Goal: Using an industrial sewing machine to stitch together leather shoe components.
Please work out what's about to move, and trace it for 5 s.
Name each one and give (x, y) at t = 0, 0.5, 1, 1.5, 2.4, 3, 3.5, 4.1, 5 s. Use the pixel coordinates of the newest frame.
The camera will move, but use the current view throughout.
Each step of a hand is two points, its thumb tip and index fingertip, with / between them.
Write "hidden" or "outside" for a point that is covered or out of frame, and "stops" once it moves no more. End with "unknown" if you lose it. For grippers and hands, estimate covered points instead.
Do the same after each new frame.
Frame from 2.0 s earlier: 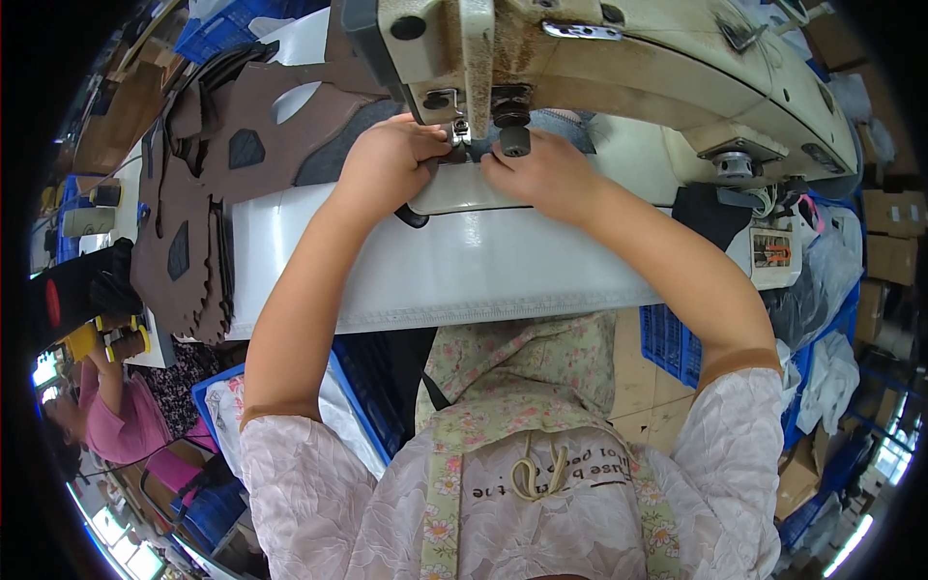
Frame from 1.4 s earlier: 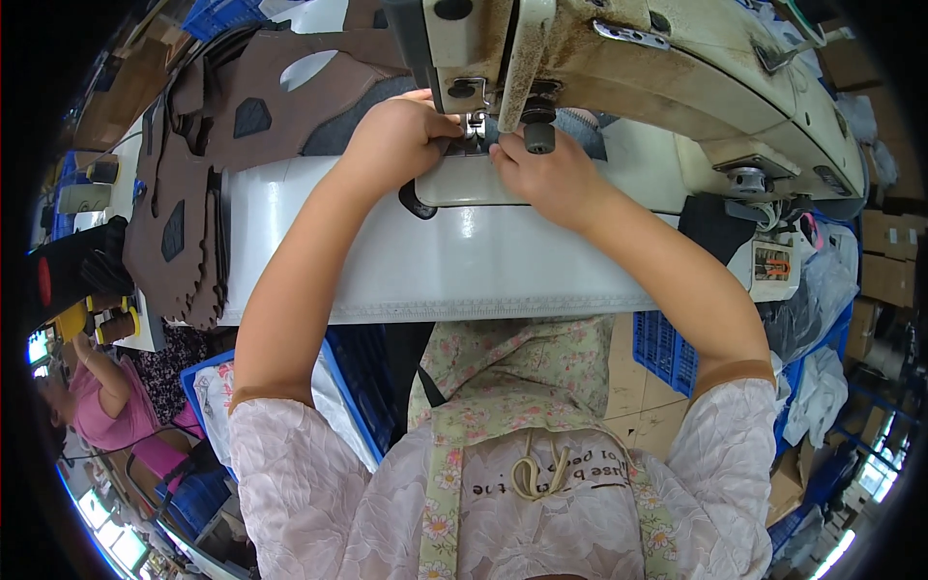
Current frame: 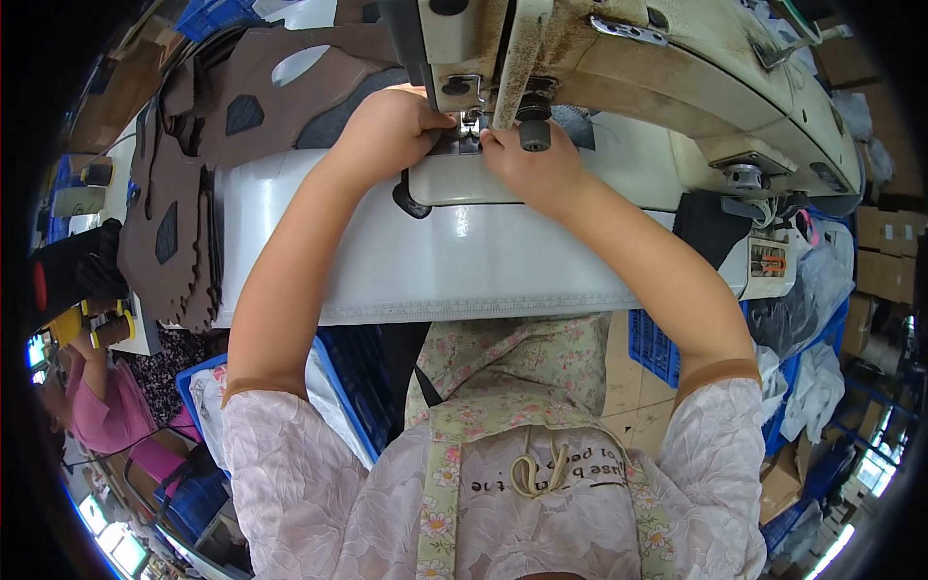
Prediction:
brown leather shoe upper with black toe patch: (336, 78) (336, 78) (337, 72) (335, 74) (334, 72) (331, 74) (312, 88) (311, 93) (287, 102)
left hand: (428, 136)/(451, 121) (428, 138)/(449, 123) (427, 131)/(452, 118) (427, 132)/(452, 121) (428, 132)/(451, 119) (426, 132)/(451, 118) (403, 131)/(431, 115) (411, 133)/(433, 116) (390, 133)/(413, 110)
right hand: (492, 144)/(491, 143) (503, 153)/(499, 147) (498, 147)/(492, 136) (485, 157)/(478, 141) (489, 153)/(480, 126) (487, 139)/(493, 135) (846, 186)/(861, 177) (839, 185)/(841, 180) (759, 258)/(758, 247)

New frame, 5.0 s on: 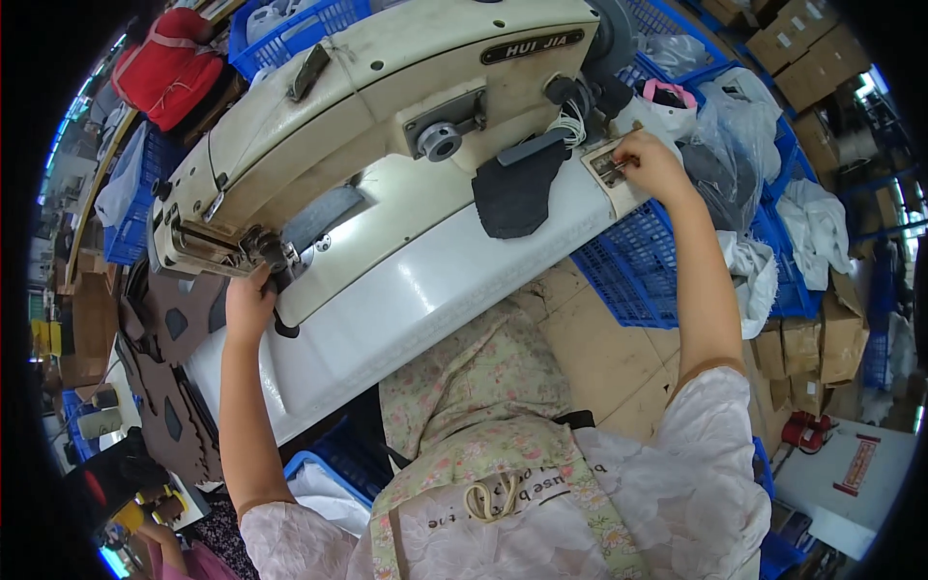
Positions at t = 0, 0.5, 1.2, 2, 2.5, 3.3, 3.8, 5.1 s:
brown leather shoe upper with black toe patch: (196, 302) (206, 295) (207, 271) (205, 256) (208, 260) (210, 255) (189, 267) (206, 529)
orange-handled thread snips: (615, 168) (641, 159) (206, 321) (275, 345) (259, 265) (263, 248) (261, 315) (213, 478)
left hand: (269, 284)/(273, 260) (270, 267)/(280, 249) (285, 252)/(283, 231) (242, 212)/(249, 196) (238, 214)/(246, 192) (250, 213)/(255, 196) (202, 180)/(200, 168) (212, 564)/(186, 539)
right hand: (629, 165)/(621, 156) (650, 161)/(643, 153) (219, 324)/(237, 229) (280, 314)/(284, 313) (278, 222)/(269, 232) (283, 215)/(277, 223) (280, 279)/(270, 287) (233, 480)/(213, 455)

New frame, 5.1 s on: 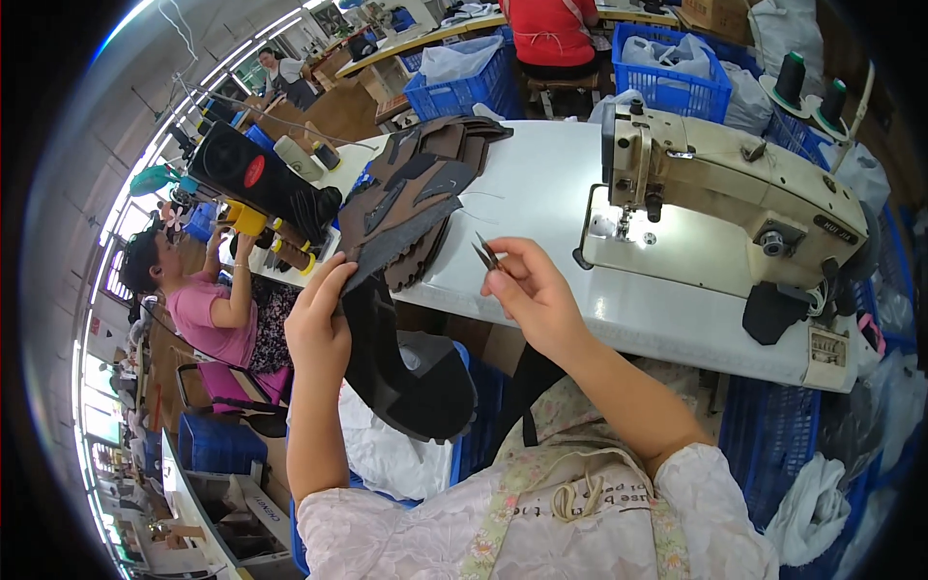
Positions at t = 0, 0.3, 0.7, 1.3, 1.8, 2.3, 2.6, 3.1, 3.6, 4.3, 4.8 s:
brown leather shoe upper with black toe patch: (374, 283) (369, 291) (368, 296) (368, 305) (347, 320) (367, 319) (366, 316) (364, 318) (234, 549) hidden hidden
orange-handled thread snips: (490, 258) (451, 241) (439, 231) (433, 223) (426, 352) (419, 369) (416, 384) (414, 397) (500, 313) (516, 322) (564, 304)
brown leather shoe upper: (420, 152) (420, 152) (420, 152) (420, 152) (420, 152) (420, 152) (420, 152) (420, 152) (420, 152) (420, 152) (402, 180)
left hand: (328, 305)/(349, 265) (323, 318)/(338, 277) (322, 311)/(330, 281) (325, 311)/(332, 283) (300, 266)/(293, 230) (297, 244)/(291, 205) (290, 244)/(281, 212) (284, 248)/(274, 216) (162, 529)/(152, 513) (309, 425)/(288, 417) (451, 206)/(416, 192)
right hand: (490, 280)/(487, 253) (445, 258)/(443, 232) (434, 254)/(434, 223) (433, 240)/(428, 222) (428, 362)/(417, 325) (436, 373)/(417, 354) (434, 389)/(414, 369) (439, 398)/(416, 385) (496, 329)/(493, 298) (510, 335)/(510, 306) (558, 317)/(563, 292)

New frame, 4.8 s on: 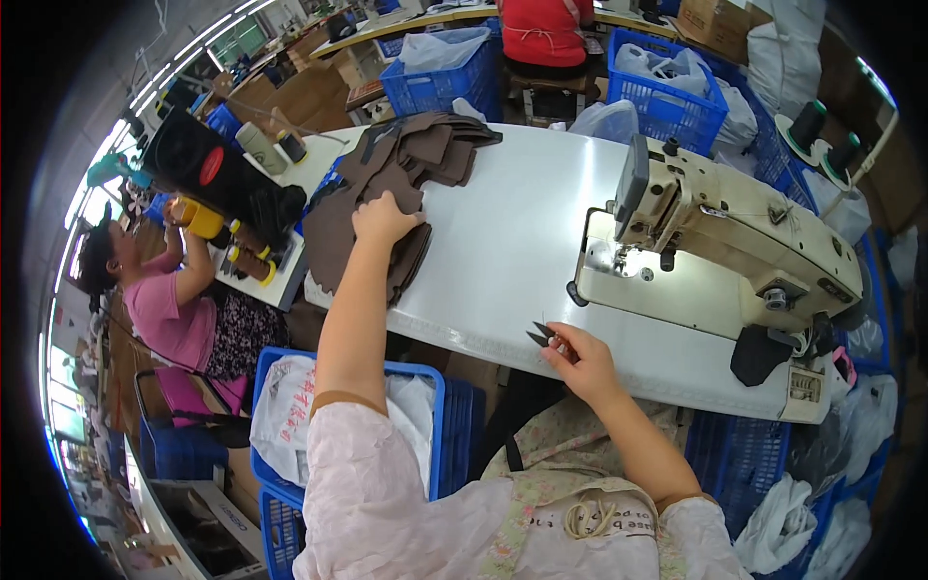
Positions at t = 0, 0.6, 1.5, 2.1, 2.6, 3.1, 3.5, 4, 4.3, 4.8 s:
orange-handled thread snips: (552, 341) (555, 340) (747, 380) (804, 380) stops
brown leather shoe upper: (374, 196) (328, 137) (450, 293) (458, 293) (468, 292) (473, 300) (476, 302) (484, 296) (499, 294) (528, 303)
black toe patch: (760, 355) (760, 355) (760, 355) (760, 355) (755, 352) (762, 356) (763, 383) (751, 370) (581, 397) (596, 402)
left hand: (423, 218)/(384, 198) (359, 198)/(306, 173) (453, 368)/(457, 356) (465, 377)/(469, 367) (472, 379)/(478, 370) (486, 383)/(493, 375) (489, 383)/(496, 376) (496, 388)/(502, 378) (531, 402)/(532, 377) (573, 410)/(581, 384)
right hand: (545, 354)/(551, 326) (544, 353)/(549, 327) (743, 394)/(744, 382) (779, 358)/(777, 367) (779, 346)/(772, 358) (780, 360)/(776, 365) (779, 387)/(776, 385) (768, 372)/(763, 384) (610, 390)/(625, 389) (625, 327)/(617, 346)

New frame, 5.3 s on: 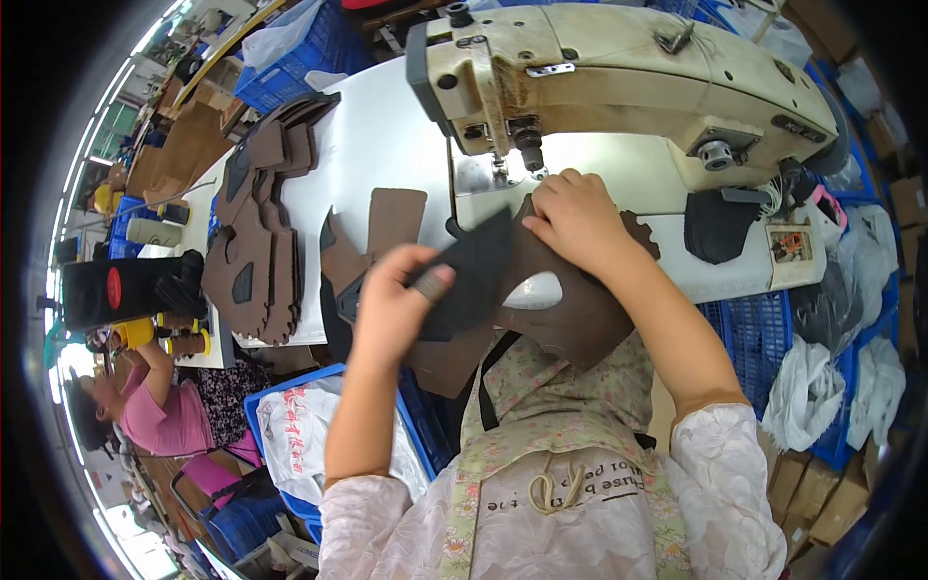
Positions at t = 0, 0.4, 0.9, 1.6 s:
brown leather shoe upper: (471, 312) (474, 288) (480, 276) (483, 280)
black toe patch: (467, 273) (453, 226) (475, 205) (488, 202)
left hand: (451, 275)/(445, 263) (431, 222)/(439, 207) (460, 230)/(463, 196) (462, 226)/(482, 196)
right hand: (530, 226)/(546, 217) (518, 252)/(531, 203) (522, 249)/(530, 200) unknown

